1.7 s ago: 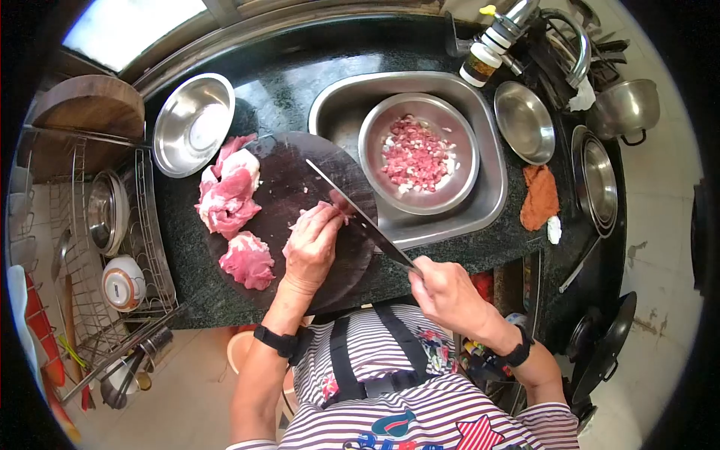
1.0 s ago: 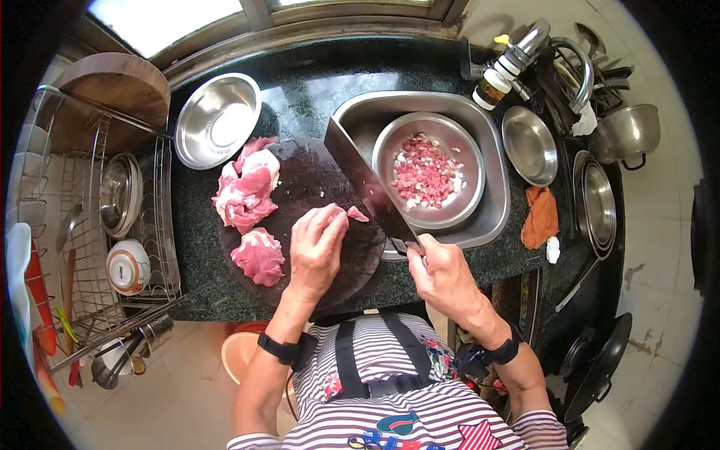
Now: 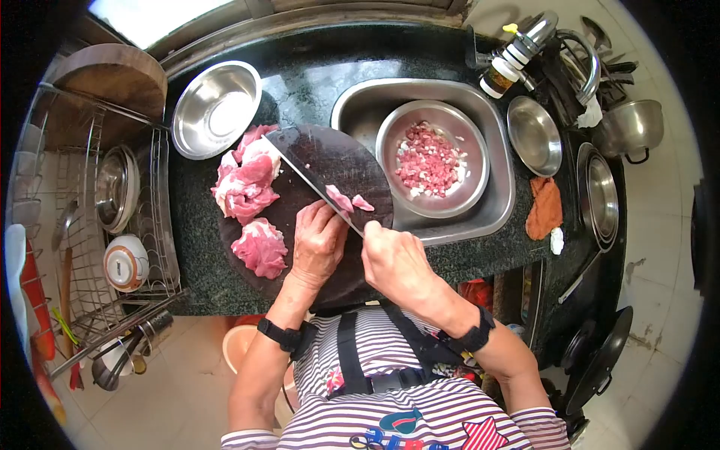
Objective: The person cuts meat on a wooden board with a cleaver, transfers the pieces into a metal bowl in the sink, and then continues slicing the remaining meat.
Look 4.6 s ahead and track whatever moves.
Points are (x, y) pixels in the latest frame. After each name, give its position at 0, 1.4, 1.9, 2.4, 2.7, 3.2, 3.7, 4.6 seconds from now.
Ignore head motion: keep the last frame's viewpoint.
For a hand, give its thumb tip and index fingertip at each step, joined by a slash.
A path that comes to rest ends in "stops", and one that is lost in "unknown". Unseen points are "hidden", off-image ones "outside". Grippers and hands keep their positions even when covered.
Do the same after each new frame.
steel cleaver: (315, 188) (344, 177) (351, 176) (348, 193) (347, 196) (341, 196) (331, 175) (335, 200)
small portion of raw pork: (332, 208) (333, 217) (332, 215) (332, 207) (333, 207) (332, 210) (324, 227) (321, 227)
left hand: (345, 225)/(347, 211) (339, 225)/(331, 220) (337, 208)/(335, 195) (330, 214)/(331, 203) (331, 214)/(332, 205) (328, 216)/(330, 206) (312, 218)/(311, 206) (311, 231)/(306, 215)
right hand: (372, 246)/(377, 244) (387, 240)/(392, 238) (393, 244)/(399, 242) (393, 255)/(398, 254) (392, 261)/(397, 260) (384, 261)/(392, 262) (374, 235)/(380, 233) (384, 264)/(387, 260)

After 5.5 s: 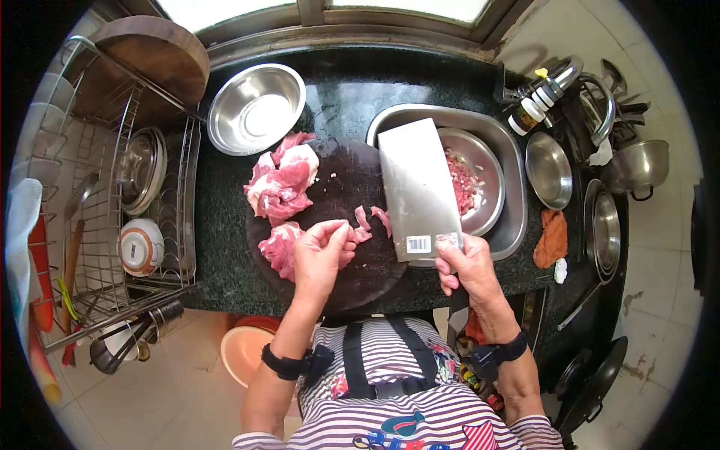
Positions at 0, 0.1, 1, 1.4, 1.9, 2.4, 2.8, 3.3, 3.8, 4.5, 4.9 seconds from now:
steel cleaver: (420, 191) (433, 194) (457, 203) (431, 198) (400, 214) (460, 208) (441, 204) (435, 191) (395, 235) (381, 209) (374, 226)
small portion of raw pork: (356, 234) (353, 234) (378, 222) (372, 227) (369, 217) (370, 219) (369, 217) (369, 218) (359, 224) (371, 222) (363, 225)
left hand: (343, 226)/(348, 224) (343, 230)/(344, 224) (383, 236)/(388, 214) (378, 232)/(363, 208) (376, 227)/(367, 215) (375, 227)/(366, 213) (376, 227)/(367, 213) (373, 227)/(370, 217) (371, 232)/(367, 217) (374, 229)/(369, 218) (372, 235)/(366, 219)
right hand: (439, 242)/(436, 250) (451, 245)/(448, 255) (486, 253)/(485, 265) (470, 244)/(470, 245) (461, 262)/(465, 259) (489, 231)/(490, 236) (474, 228)/(478, 235) (492, 251)/(490, 241) (467, 274)/(470, 267) (447, 256)/(451, 251) (443, 265)/(446, 259)

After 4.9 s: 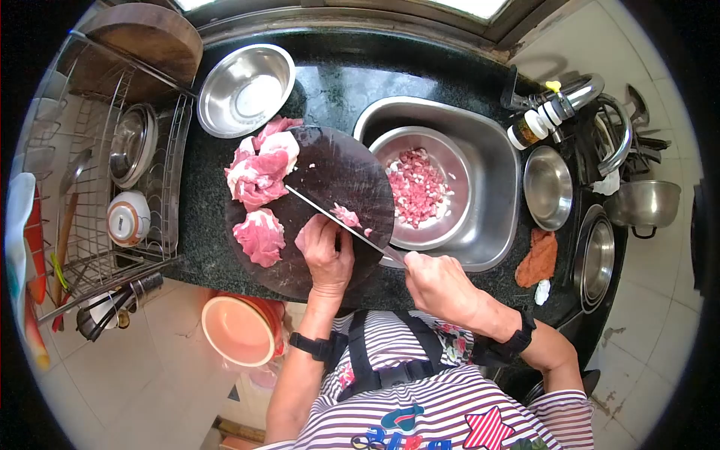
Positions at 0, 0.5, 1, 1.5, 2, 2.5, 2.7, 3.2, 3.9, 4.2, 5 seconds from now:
steel cleaver: (343, 225) (349, 214) (340, 222) (340, 218) (335, 220) (312, 216) (339, 217) (338, 226) (355, 216) (340, 229) (351, 219)
left hand: (344, 231)/(338, 215) (346, 227)/(342, 218) (342, 232)/(339, 221) (342, 231)/(341, 221) (338, 234)/(336, 225) (336, 236)/(334, 226) (339, 233)/(335, 223) (338, 236)/(335, 229) (339, 240)/(338, 227) (336, 241)/(335, 231) (331, 241)/(329, 226)
right hand: (409, 274)/(411, 269) (404, 263)/(407, 260) (407, 271)/(410, 269) (401, 267)/(404, 264) (405, 272)/(407, 269) (374, 262)/(378, 260) (399, 270)/(402, 267) (401, 277)/(404, 271) (409, 272)/(414, 270) (403, 282)/(405, 275) (405, 269)/(411, 269)

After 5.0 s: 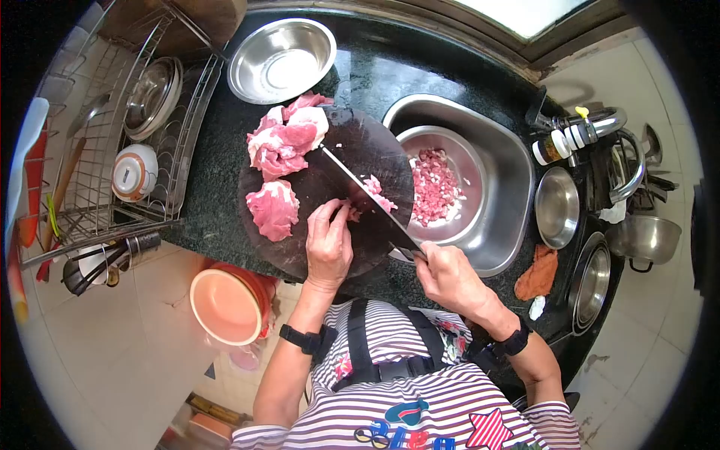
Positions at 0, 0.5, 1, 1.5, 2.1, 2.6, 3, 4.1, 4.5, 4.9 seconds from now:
steel cleaver: (372, 204) (383, 213) (368, 216) (339, 217) (360, 225) (338, 220) (379, 212) (464, 199) (473, 198) (424, 214)
left hand: (347, 224)/(348, 208) (349, 217)/(349, 206) (349, 219)/(349, 212) (342, 225)/(344, 218) (344, 225)/(347, 217) (342, 227)/(345, 217) (339, 225)/(339, 214) (337, 205)/(340, 189) (352, 220)/(361, 202) (354, 221)/(359, 202)
right hand: (419, 262)/(425, 262) (425, 271)/(432, 270) (421, 276)/(424, 271) (401, 269)/(404, 262) (421, 283)/(424, 278) (402, 272)/(406, 266) (424, 276)/(428, 272) (471, 264)/(471, 266) (478, 267)/(480, 262) (457, 286)/(465, 261)

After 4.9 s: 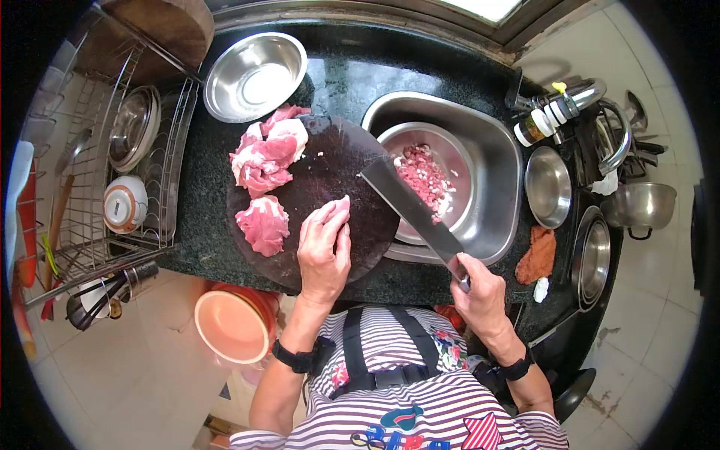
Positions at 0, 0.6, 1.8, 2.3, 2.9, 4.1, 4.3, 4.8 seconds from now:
steel cleaver: (413, 211) (384, 204) (339, 200) (355, 187) (361, 220) (363, 224) (357, 222) (373, 184)
left hand: (343, 227)/(346, 208) (351, 222)/(350, 209) (352, 230)/(359, 213) stops
right hand: (456, 279)/(460, 253) (422, 270)/(424, 263) (400, 257)/(402, 251) (413, 258)/(412, 247) (423, 279)/(421, 265) (426, 283)/(425, 273) (419, 278)/(419, 270) (424, 257)/(423, 250)

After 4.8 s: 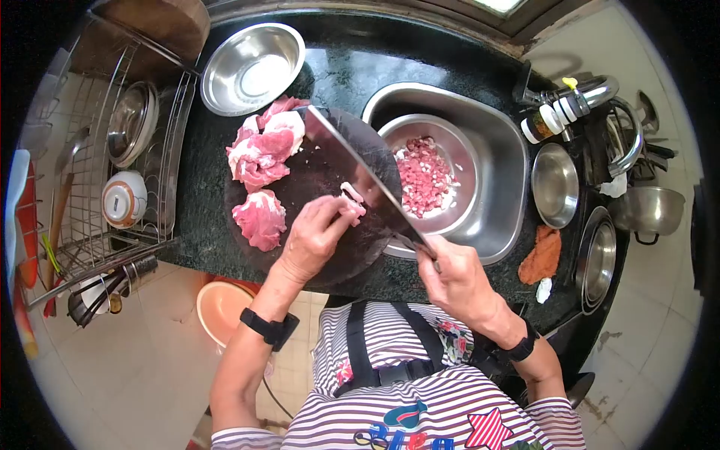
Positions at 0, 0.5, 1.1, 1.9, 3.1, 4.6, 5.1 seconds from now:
steel cleaver: (369, 180) (399, 179) (377, 186) (364, 179) (352, 205) (360, 187) (339, 202)
small portion of raw pork: (351, 205) (332, 173) (364, 189) (365, 195) (351, 208) (355, 200) (344, 209)
left hand: (344, 227)/(354, 210) (331, 178)/(335, 168) (359, 202)/(357, 190) (361, 210)/(368, 201) (353, 218)/(362, 201) (355, 214)/(358, 201) (348, 220)/(353, 205)
right hand: (421, 258)/(420, 250) (439, 250)/(436, 238) (431, 258)/(434, 251) (418, 247)/(421, 242) (417, 265)/(421, 257) (413, 249)/(415, 247) (404, 258)/(406, 253)

